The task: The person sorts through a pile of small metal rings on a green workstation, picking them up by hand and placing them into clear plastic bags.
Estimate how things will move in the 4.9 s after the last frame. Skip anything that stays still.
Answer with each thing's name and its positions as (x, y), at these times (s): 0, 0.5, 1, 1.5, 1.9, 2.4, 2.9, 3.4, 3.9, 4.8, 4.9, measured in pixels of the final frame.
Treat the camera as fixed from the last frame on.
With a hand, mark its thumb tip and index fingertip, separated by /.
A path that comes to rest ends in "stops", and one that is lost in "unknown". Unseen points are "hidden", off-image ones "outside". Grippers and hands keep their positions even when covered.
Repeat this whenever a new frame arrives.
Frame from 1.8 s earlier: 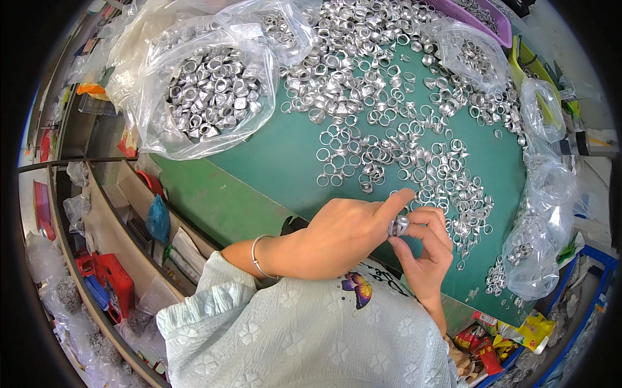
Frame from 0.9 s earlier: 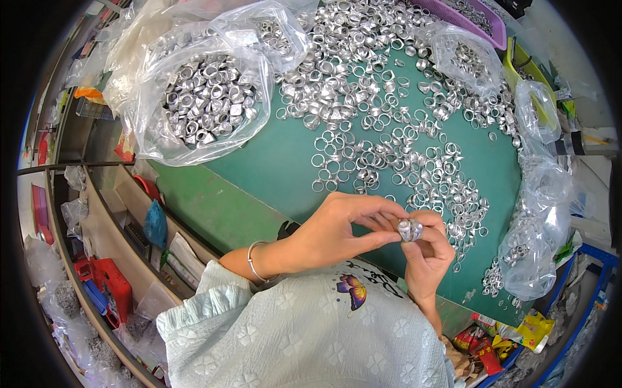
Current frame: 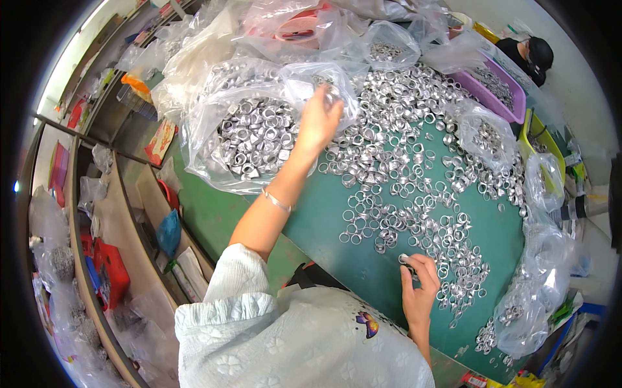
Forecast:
left hand: (347, 110)/(335, 94) outside outside (429, 214)/(439, 196) (442, 222)/(449, 204) (428, 206)/(432, 193) (409, 228)/(421, 216) (407, 216)/(415, 199) (423, 223)/(434, 211) (408, 277)/(429, 268) (413, 270)/(435, 255)
right hand: (405, 269)/(408, 261) (421, 282)/(439, 271) (477, 245)/(480, 241) (508, 297)/(512, 293) (504, 315)/(512, 314) (456, 228)/(461, 218) (478, 235)/(480, 230) (481, 325)/(487, 322) (437, 275)/(464, 266) (442, 287)/(462, 275) (449, 277)/(465, 267)

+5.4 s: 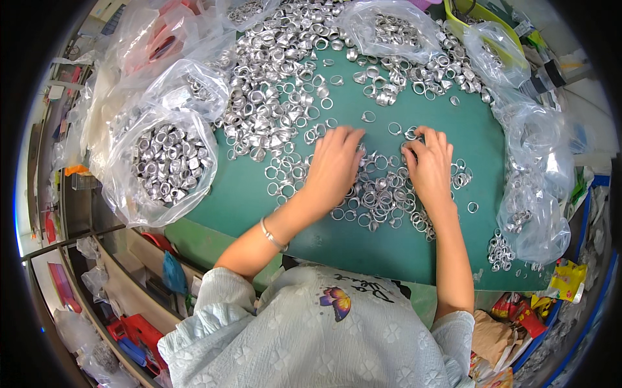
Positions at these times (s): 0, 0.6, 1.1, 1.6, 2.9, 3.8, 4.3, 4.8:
clear plastic bag of rings: (520, 212) (520, 212) (520, 212) (529, 210) (518, 182) stops
left hand: (358, 155)/(363, 139) (401, 195)/(403, 181) (361, 207)/(368, 191) (502, 235)/(486, 190) (464, 183)/(480, 156) (332, 184)/(324, 153) (333, 210)/(327, 179) (333, 193)/(331, 166)
right hand: (409, 153)/(411, 145) (436, 179)/(435, 164) (512, 213)/(521, 212) (534, 176)/(542, 179) (462, 238)/(472, 228) (430, 190)/(441, 166) (417, 168)/(422, 162) (405, 166)/(410, 165)

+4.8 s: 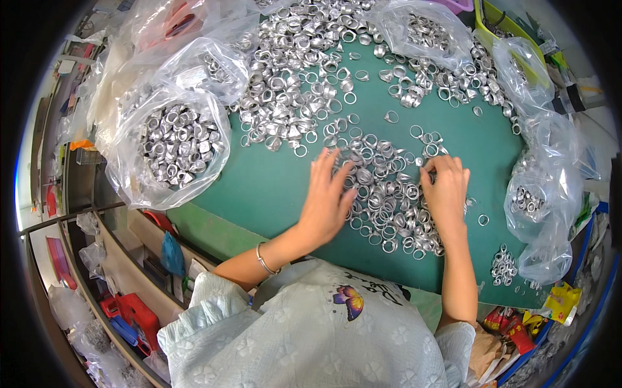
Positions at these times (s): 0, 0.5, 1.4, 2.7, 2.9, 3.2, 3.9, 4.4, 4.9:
silver ring: hidden hidden hidden (434, 227) (417, 248) (415, 259) (401, 245) (387, 244) (413, 251)
silver ring: hidden hidden hidden hidden hidden hidden hidden (445, 209) (418, 255)
left hand: (349, 190)/(350, 162) (346, 146)/(355, 124) (379, 166)/(390, 146) (389, 238)/(403, 220) (407, 265)/(423, 241) (406, 271)/(421, 251) (395, 256)/(405, 239) (390, 255)/(400, 243) (406, 267)/(422, 242)
right hand: (423, 170)/(429, 170) (381, 142)/(387, 137) (498, 246)/(504, 241) (431, 228)/(435, 226) (424, 247)/(415, 241) (420, 256)/(412, 250) (422, 250)/(419, 248) (442, 215)/(444, 211) (417, 254)/(408, 244)

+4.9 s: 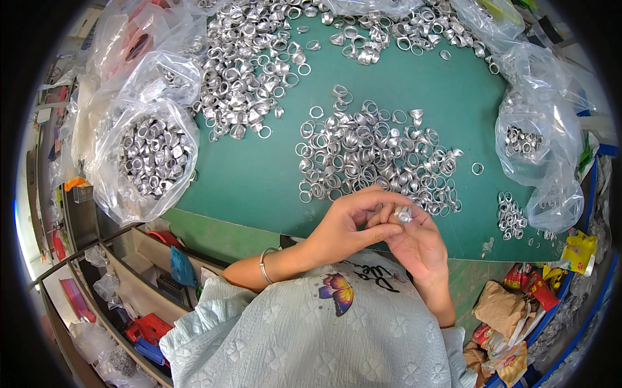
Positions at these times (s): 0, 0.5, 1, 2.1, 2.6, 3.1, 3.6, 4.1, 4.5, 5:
silver ring: (406, 216) (399, 214) (430, 146) hidden hidden hidden hidden hidden hidden hidden
silver ring: hidden hidden hidden (420, 193) (411, 209) (400, 211) hidden hidden hidden hidden
silver ring: hidden hidden hidden hidden hidden hidden (435, 172) (418, 214) (409, 219) (407, 219)
left hand: (395, 232)/(407, 202) (392, 228)/(401, 204) (388, 207)/(395, 172) (401, 216)/(411, 185) (403, 224)/(414, 193) (398, 221)/(404, 192) (394, 209)/(403, 174) (397, 226)/(412, 168) (404, 230)/(422, 195) (402, 233)/(417, 207)
right hand: (405, 215)/(392, 205) (401, 212)/(388, 205) (437, 144)/(433, 144) (435, 187)/(423, 191) (419, 201)/(399, 202) (409, 207)/(404, 208) (439, 175)/(440, 171) (415, 211)/(409, 204) (408, 212)/(402, 206) (406, 215)/(398, 207)

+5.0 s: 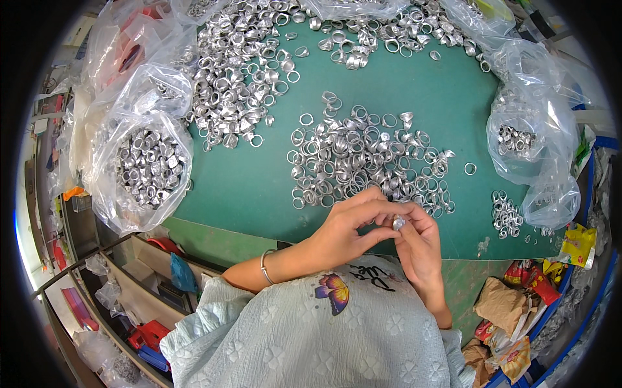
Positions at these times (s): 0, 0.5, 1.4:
silver ring: (398, 223) (393, 219) (395, 205)
left hand: (394, 236)/(407, 211) (393, 237)/(406, 200) (390, 222)/(408, 201)

